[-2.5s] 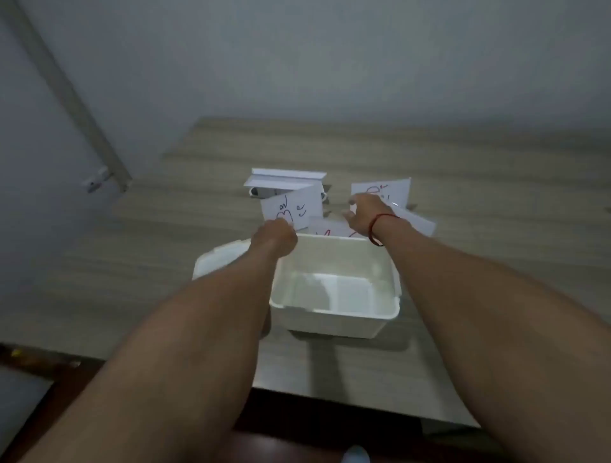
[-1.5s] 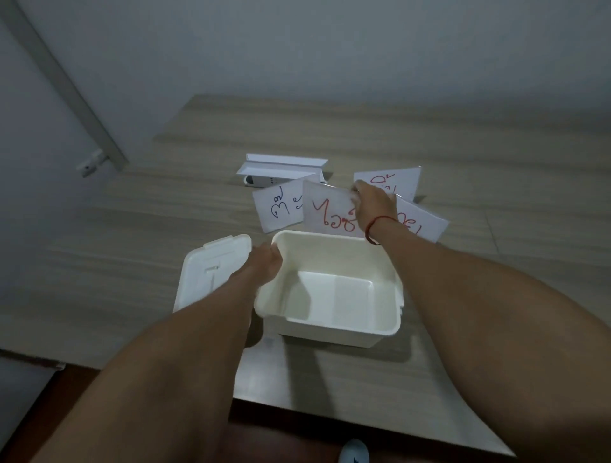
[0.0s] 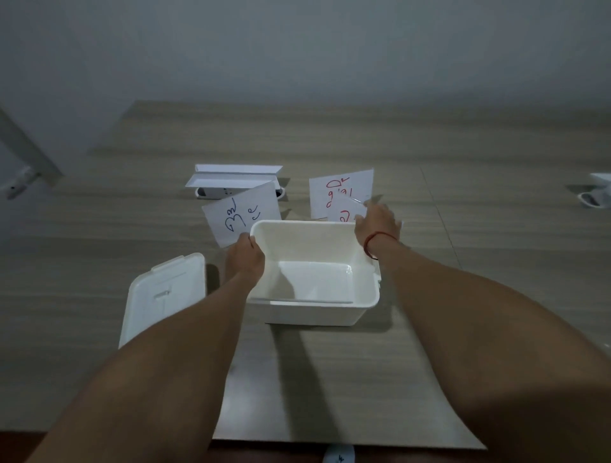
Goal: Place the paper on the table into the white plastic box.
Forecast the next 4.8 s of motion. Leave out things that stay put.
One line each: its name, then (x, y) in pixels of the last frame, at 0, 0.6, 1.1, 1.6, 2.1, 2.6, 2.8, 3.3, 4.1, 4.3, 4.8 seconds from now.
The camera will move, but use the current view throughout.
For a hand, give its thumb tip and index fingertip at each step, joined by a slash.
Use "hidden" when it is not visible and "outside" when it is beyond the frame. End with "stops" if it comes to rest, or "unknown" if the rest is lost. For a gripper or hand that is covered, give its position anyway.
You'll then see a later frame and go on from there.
white paper card with red writing (จอย): (352, 212) (349, 212) (328, 189) (299, 292) (302, 290) (302, 290) (302, 290) (302, 290) hidden hidden hidden
white paper card with dark blue writing: (243, 213) (243, 213) (243, 213) (243, 213) (249, 209) (249, 202) (245, 191) (289, 204) (279, 256) stops
white plastic box: (313, 272) (327, 247) (313, 272) (285, 290) (292, 259) (287, 221) (287, 225) (294, 249) (255, 228) (251, 201) (265, 173)
left hand: (249, 237)/(250, 245) (252, 228)/(253, 239) (252, 246)/(246, 249) (242, 250)/(242, 250) (230, 206)/(223, 205) (232, 200)/(233, 201) (221, 173)/(224, 178) (272, 174)/(271, 182) (225, 230)/(217, 210) (220, 211)/(217, 205) (225, 198)/(224, 190)
right hand: (360, 213)/(366, 206) (370, 210)/(368, 204) (347, 163)/(334, 155) (308, 297)/(302, 294) (316, 232)/(317, 217) (301, 208)/(305, 202) (310, 207)/(310, 199) (360, 238)/(361, 234) (336, 221)/(335, 221) (335, 195)/(335, 182) (330, 184)/(327, 181)

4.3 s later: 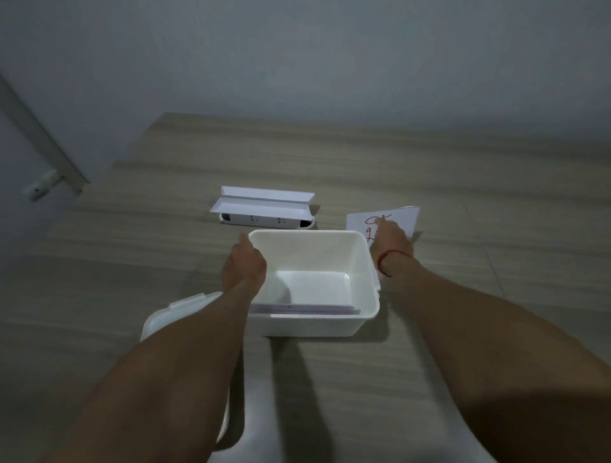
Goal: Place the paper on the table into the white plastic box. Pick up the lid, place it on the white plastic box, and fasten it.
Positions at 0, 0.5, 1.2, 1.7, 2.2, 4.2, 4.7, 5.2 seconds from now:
white paper card with red writing (มิ้น): (382, 224) (390, 229) (365, 201) (338, 302) (332, 309) hidden hidden hidden
white plastic lid with handle: (179, 315) (179, 315) (179, 315) (179, 315) (179, 315) outside (61, 250) (227, 211)
white plastic box: (310, 282) (318, 250) (333, 288) (340, 302) (344, 358) stops
left hand: (250, 248)/(246, 240) (256, 232)/(254, 222) (268, 248)/(271, 241) (274, 257)/(281, 243) (240, 253)/(234, 256) outside outside (129, 225)/(126, 239)
right hand: (380, 238)/(378, 221) (371, 221)/(366, 216) (350, 157)/(345, 155) (322, 294)/(327, 293) (302, 248)/(318, 254) (1, 239)/(33, 222) (89, 215)/(140, 209) (284, 200)/(304, 201)

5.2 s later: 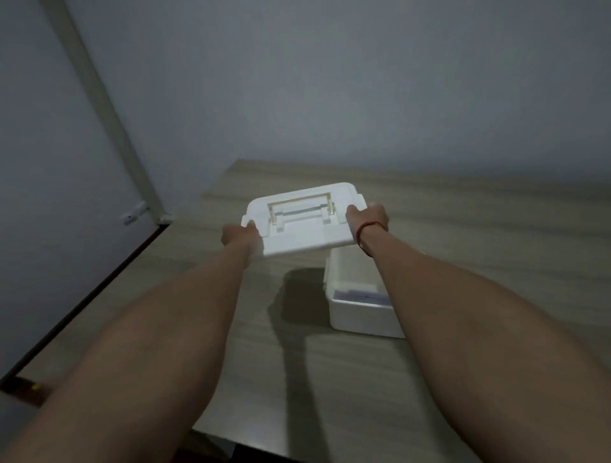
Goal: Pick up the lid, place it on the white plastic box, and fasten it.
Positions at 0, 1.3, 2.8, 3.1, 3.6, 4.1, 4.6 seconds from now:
white plastic lid with handle: (304, 220) (384, 278) (384, 280) (384, 280) (383, 279) (383, 280) (380, 258)
white plastic box: (363, 294) (363, 294) (363, 294) (363, 294) (363, 294) (394, 310) (392, 278)
left hand: (249, 221)/(240, 233) (341, 261)/(330, 265) (341, 263)/(337, 267) (337, 263)/(337, 263) (338, 261)/(334, 261) (361, 272)/(330, 261) (361, 248)/(333, 242)
right hand: (350, 206)/(360, 210) (438, 281)/(444, 286) (430, 272)/(448, 292) (434, 275)/(447, 286) (442, 275)/(442, 279) (410, 280)/(442, 278) (410, 253)/(435, 252)

